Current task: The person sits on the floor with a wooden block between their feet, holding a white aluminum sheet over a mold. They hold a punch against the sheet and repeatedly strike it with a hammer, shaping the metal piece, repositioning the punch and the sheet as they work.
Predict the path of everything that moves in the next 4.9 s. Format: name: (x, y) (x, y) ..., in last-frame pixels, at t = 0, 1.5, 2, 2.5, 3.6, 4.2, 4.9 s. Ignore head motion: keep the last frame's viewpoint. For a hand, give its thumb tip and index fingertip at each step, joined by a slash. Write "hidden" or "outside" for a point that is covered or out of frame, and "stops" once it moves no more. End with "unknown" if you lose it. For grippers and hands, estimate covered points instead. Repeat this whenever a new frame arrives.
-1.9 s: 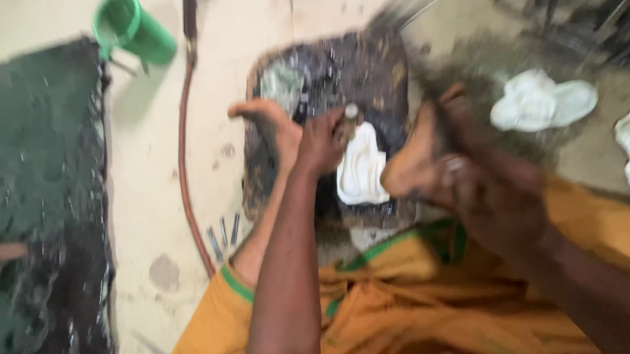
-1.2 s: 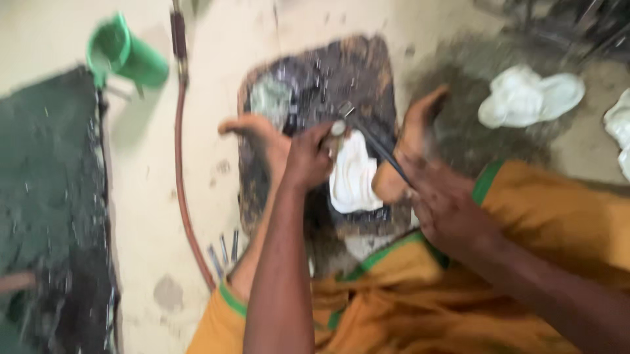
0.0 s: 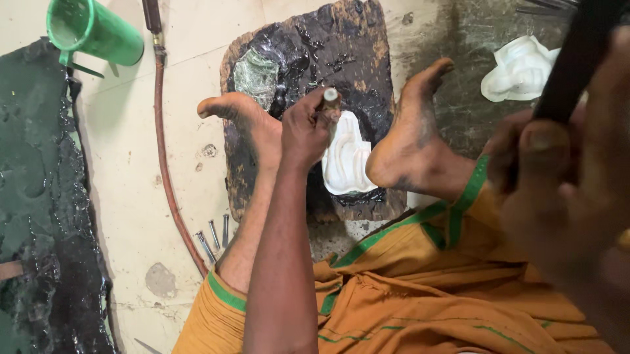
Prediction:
dark-handled steel hammer: (576, 54) (422, 97) (408, 75) hidden (358, 59) (365, 61) (514, 46)
brass-colored metal punch: (331, 103) (316, 102) (323, 98) (330, 92) (322, 95) (324, 97) (338, 94)
left hand: (334, 110)/(333, 97) (326, 108)/(328, 93) (324, 107)/(323, 88) (329, 96)/(329, 82) (324, 98)/(329, 85) (322, 101)/(324, 86) (341, 101)/(340, 87)
right hand: (490, 139)/(481, 134) (463, 178)/(466, 136) (453, 121)/(441, 98) (452, 72)/(444, 78) (427, 62)/(403, 40) (450, 66)/(437, 57) (505, 120)/(516, 73)

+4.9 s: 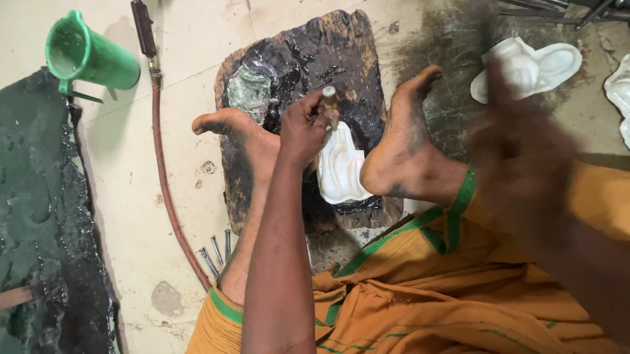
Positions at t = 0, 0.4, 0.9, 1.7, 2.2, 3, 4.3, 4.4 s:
dark-handled steel hammer: (492, 54) (413, 84) (411, 124) (417, 144) (491, 124) (459, 60) (413, 134) (410, 139)
brass-colored metal punch: (330, 105) (333, 108) (329, 117) (340, 130) (322, 112) (332, 100) (353, 115) (352, 116)
left hand: (333, 112)/(332, 98) (334, 118)/(331, 100) (337, 126)/(336, 111) (340, 132)/(341, 120) (329, 119)/(329, 103) (332, 105)/(329, 89) (344, 122)/(350, 106) (340, 117)/(343, 107)
right hand: (490, 125)/(496, 80) (461, 161)/(469, 112) (444, 193)/(443, 162) (445, 219)/(442, 195) (479, 202)/(491, 172) (470, 116)/(459, 76) (465, 201)/(464, 159) (457, 206)/(455, 165)

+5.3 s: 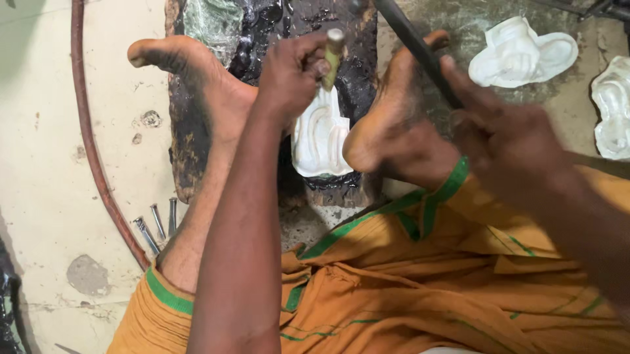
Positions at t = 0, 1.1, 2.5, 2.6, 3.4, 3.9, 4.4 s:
dark-handled steel hammer: (415, 47) (508, 84) (421, 101) (416, 102) (579, 143) (546, 118) (464, 135)
brass-colored metal punch: (332, 57) (333, 56) (345, 74) (346, 77) (329, 66) (345, 98) (349, 109)
left hand: (322, 60)/(329, 40) (348, 72)/(334, 48) (331, 82)/(351, 63) (329, 85)/(352, 66) (329, 76)/(340, 57) (326, 102)/(351, 84) (323, 114)/(355, 97)
right hand: (467, 141)/(450, 79) (468, 146)/(457, 109) (448, 199)/(451, 158) (447, 190)/(448, 148) (483, 210)/(501, 188) (430, 191)/(427, 161) (443, 203)/(458, 159)

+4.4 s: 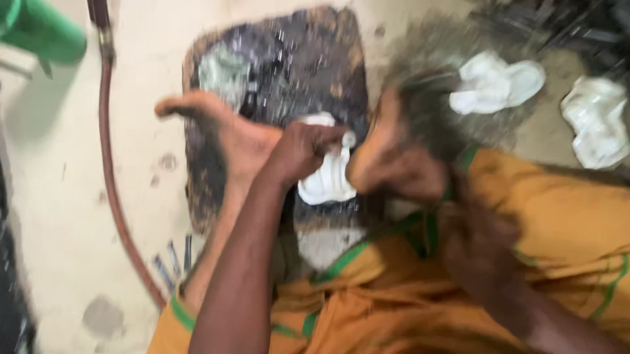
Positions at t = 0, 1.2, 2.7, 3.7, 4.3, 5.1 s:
dark-handled steel hammer: (448, 157) (501, 140) (477, 243) (515, 201) (398, 73) (379, 8)
brass-colored metal punch: (345, 143) (337, 142) outside outside (276, 194) (214, 158)
pitch-coated wooden block: (278, 120) (278, 120) (278, 120) (278, 120) (273, 132) (288, 123)
white embossed aluminum sheet: (325, 167) (325, 167) (325, 167) (325, 167) (328, 145) (313, 159)
left hand: (322, 149)/(349, 132) (331, 145)/(340, 132) (287, 157)/(263, 88) outside (282, 195)/(268, 195) (214, 149)/(188, 148)
right hand: (439, 220)/(445, 179) (473, 197)/(470, 151) (494, 299)/(501, 260) (496, 254)/(501, 241) (417, 119)/(418, 102) (388, 50)/(407, 36)

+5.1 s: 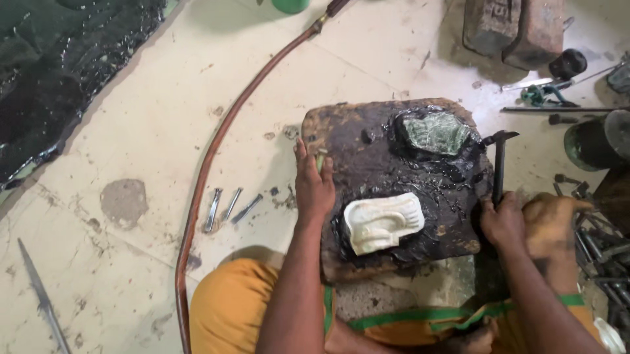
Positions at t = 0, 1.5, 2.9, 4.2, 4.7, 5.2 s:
dark-handled steel hammer: (499, 167) (506, 314) (465, 282) outside outside outside
brass-colored metal punch: (320, 162) (341, 189) (404, 234) (404, 233) (388, 193) (315, 191)
pitch-coated wooden block: (396, 187) (403, 210) stops
white embossed aluminum sheet: (383, 222) (365, 235) stops
left hand: (329, 157)/(307, 139) (357, 193)/(351, 180) (401, 243)/(409, 232) (398, 240)/(406, 228) (393, 196)/(398, 187) (318, 190)/(323, 183)
right hand: (485, 196)/(501, 198) outside/(487, 350) (468, 349)/(480, 320) outside/(542, 332) outside outside

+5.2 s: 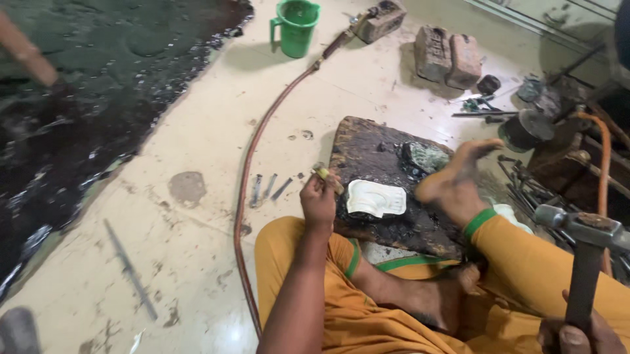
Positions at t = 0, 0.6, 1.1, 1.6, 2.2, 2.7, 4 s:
dark-handled steel hammer: (585, 275) (490, 239) (466, 234) (382, 153) (383, 181) (399, 195) hidden
brass-colored metal punch: (327, 177) (281, 259) (320, 202) (341, 201) (345, 201) (353, 204) (350, 188)
left hand: (330, 175)/(332, 172) (290, 254)/(284, 242) (324, 191)/(321, 189) (347, 200)/(346, 196) (354, 201)/(349, 195) (354, 201)/(358, 194) (349, 196)/(349, 186)
right hand: (572, 324)/(573, 301) (499, 289)/(493, 270) (485, 269)/(482, 242) (456, 207)/(427, 175) (423, 210)/(392, 178) (458, 232)/(432, 201) (386, 206)/(371, 192)

